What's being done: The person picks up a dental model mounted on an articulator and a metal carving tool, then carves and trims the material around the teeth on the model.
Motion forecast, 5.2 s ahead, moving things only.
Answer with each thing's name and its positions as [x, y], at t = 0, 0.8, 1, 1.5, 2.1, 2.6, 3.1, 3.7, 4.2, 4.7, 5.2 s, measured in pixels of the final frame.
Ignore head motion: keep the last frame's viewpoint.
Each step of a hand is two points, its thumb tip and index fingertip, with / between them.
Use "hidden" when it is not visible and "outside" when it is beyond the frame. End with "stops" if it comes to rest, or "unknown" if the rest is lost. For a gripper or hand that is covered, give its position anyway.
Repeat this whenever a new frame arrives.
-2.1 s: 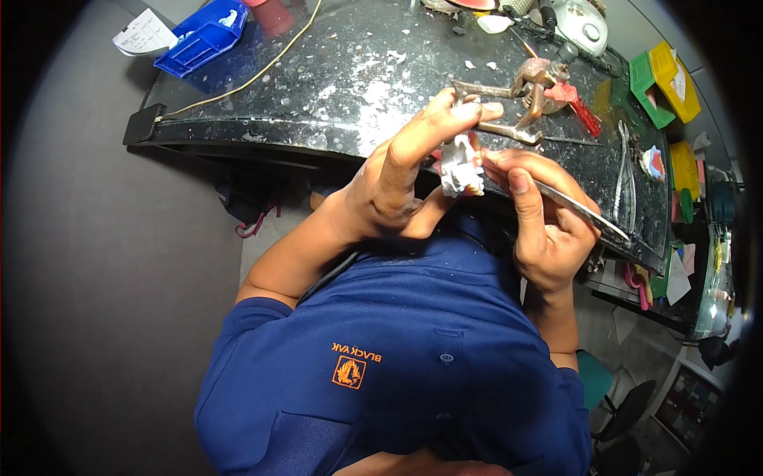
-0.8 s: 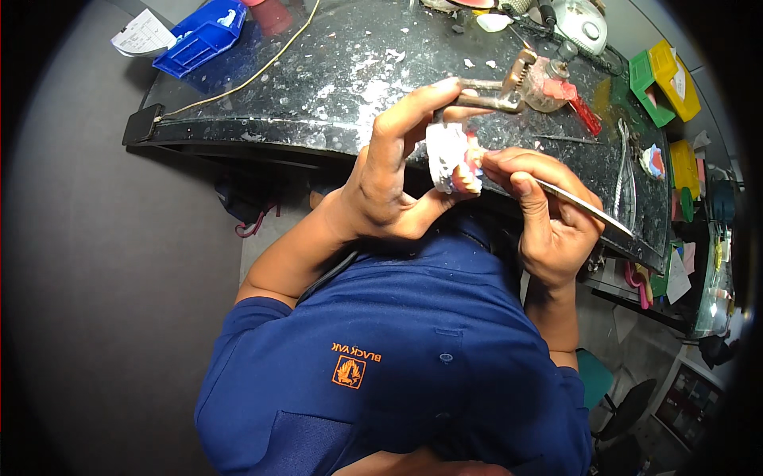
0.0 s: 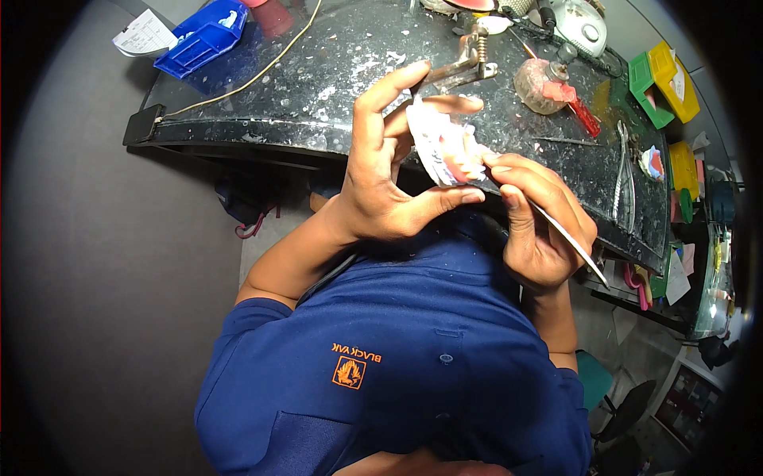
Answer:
dental model on metal articulator: [446, 140] [446, 145] [447, 145] [444, 144] [448, 155] [452, 161] [429, 129] [453, 157] stops
metal carving tool: [548, 219] [555, 198] [553, 201] [573, 190] [582, 228] [558, 200] [554, 187] stops
left hand: [476, 198]/[417, 58] [466, 199]/[453, 68] [465, 200]/[453, 68] [463, 204]/[446, 63] [462, 196]/[452, 83] [469, 183]/[449, 111] [473, 169]/[387, 65] [468, 178]/[453, 117] [464, 175]/[457, 123] [467, 176]/[457, 118] [467, 185]/[446, 106]
right hand: [501, 182]/[503, 172] [506, 178]/[503, 171] [502, 180]/[499, 173] [534, 178]/[526, 164] [549, 201]/[535, 175] [518, 177]/[509, 163] [524, 172]/[510, 162] [515, 163]/[504, 154] [512, 164]/[503, 158] stops

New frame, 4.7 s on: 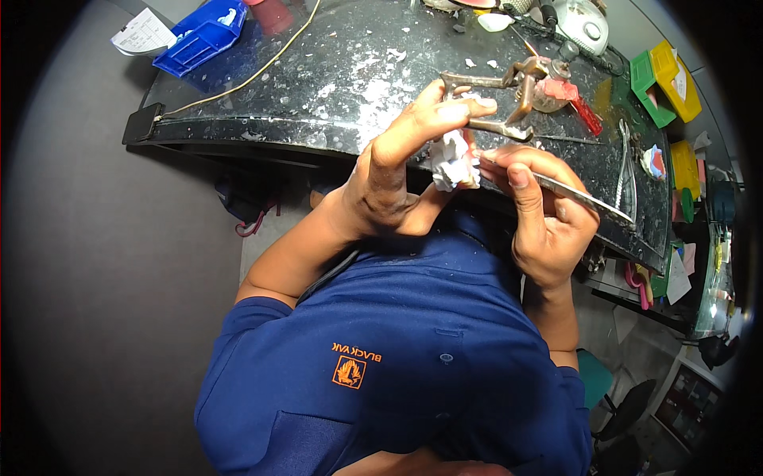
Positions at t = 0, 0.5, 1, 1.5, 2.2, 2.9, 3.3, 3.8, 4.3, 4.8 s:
dental model on metal articulator: [454, 156] [451, 151] [437, 134] [431, 133] [432, 140] [431, 141] [431, 143] [436, 147] stops
metal carving tool: [558, 187] [559, 187] [573, 192] [610, 211] [546, 231] [547, 223] [594, 211] [559, 200] [559, 194] [563, 185]
left hand: [468, 174]/[459, 115] [469, 183]/[448, 103] [472, 190]/[402, 51] [474, 198]/[386, 51] [477, 219]/[384, 55] [477, 218]/[390, 54] [472, 210]/[389, 58] [468, 219]/[399, 69] [472, 211]/[413, 77] [477, 220]/[402, 61]
right hand: [514, 166]/[502, 160] [515, 165]/[503, 159] [537, 169]/[527, 158] [569, 201]/[561, 186] [504, 206]/[506, 181] [508, 200]/[507, 183] [580, 195]/[563, 160] [523, 174]/[510, 164] [525, 171]/[510, 160] [535, 171]/[517, 161]

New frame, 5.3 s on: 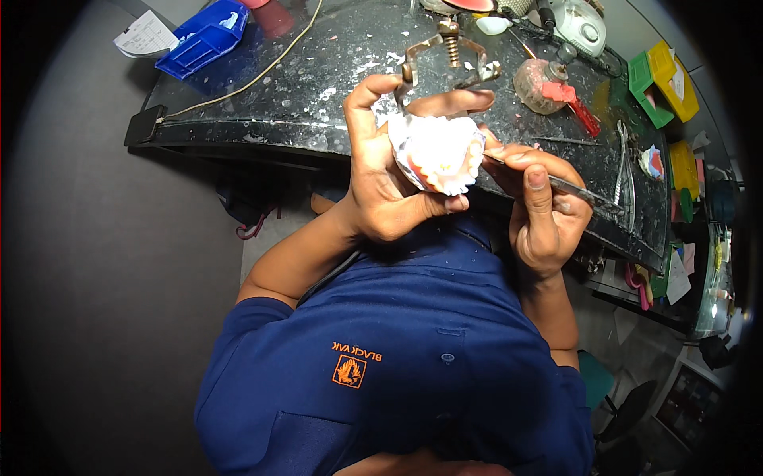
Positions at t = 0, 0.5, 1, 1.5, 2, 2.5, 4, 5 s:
dental model on metal articulator: [438, 146] [439, 145] [439, 147] [437, 150] [439, 147] [433, 143] [444, 155] [432, 174]
metal carving tool: [557, 182] [558, 180] [558, 178] [555, 179] [556, 171] [589, 172] [570, 189] [542, 227]
left hand: [480, 211]/[402, 69] [475, 211]/[399, 63] [476, 216]/[399, 68] [471, 219]/[403, 75] [473, 207]/[409, 76] [462, 207]/[405, 69] [478, 225]/[405, 76] [454, 220]/[447, 137]
right hand: [537, 168]/[513, 159] [538, 168]/[516, 158] [534, 165]/[514, 157] [530, 167]/[511, 159] [531, 162]/[511, 155] [591, 170]/[569, 151] [531, 175]/[519, 165] [500, 187]/[497, 169]

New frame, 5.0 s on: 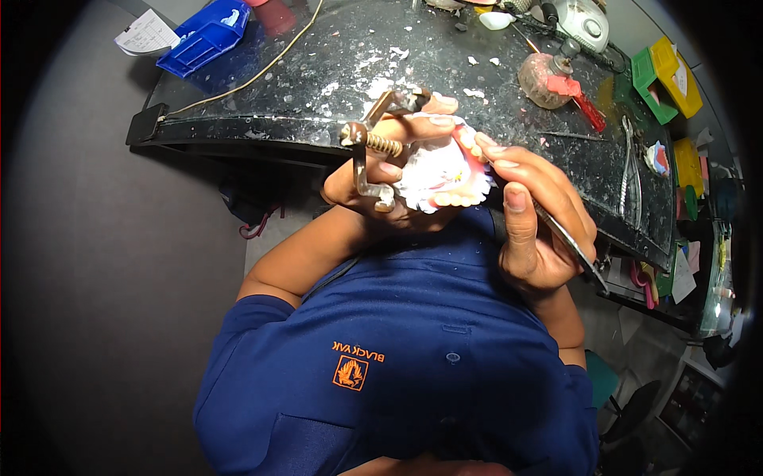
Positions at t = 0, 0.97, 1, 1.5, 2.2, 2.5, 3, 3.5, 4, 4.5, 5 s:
dental model on metal articulator: [438, 168] [446, 162] [445, 162] [448, 154] [449, 158] [451, 157] [449, 154] [453, 155] [446, 156] stops
metal carving tool: [551, 221] [555, 200] [554, 200] [597, 201] [562, 180] [564, 174] stops
left hand: [461, 216]/[453, 130] [486, 190]/[441, 114] [486, 190]/[441, 115] [481, 179]/[419, 124] [484, 175]/[426, 126] [483, 172]/[427, 132] [483, 172]/[430, 127] [481, 173]/[431, 138] [480, 171]/[429, 126] [481, 173]/[428, 132] [474, 176]/[426, 128]
right hand: [508, 180]/[504, 162] [514, 166]/[508, 154] [513, 166]/[507, 153] [572, 160]/[560, 134] [531, 161]/[513, 152] [531, 161]/[513, 150] [533, 157]/[515, 146] [534, 155]/[517, 144] [531, 158]/[515, 149] stops

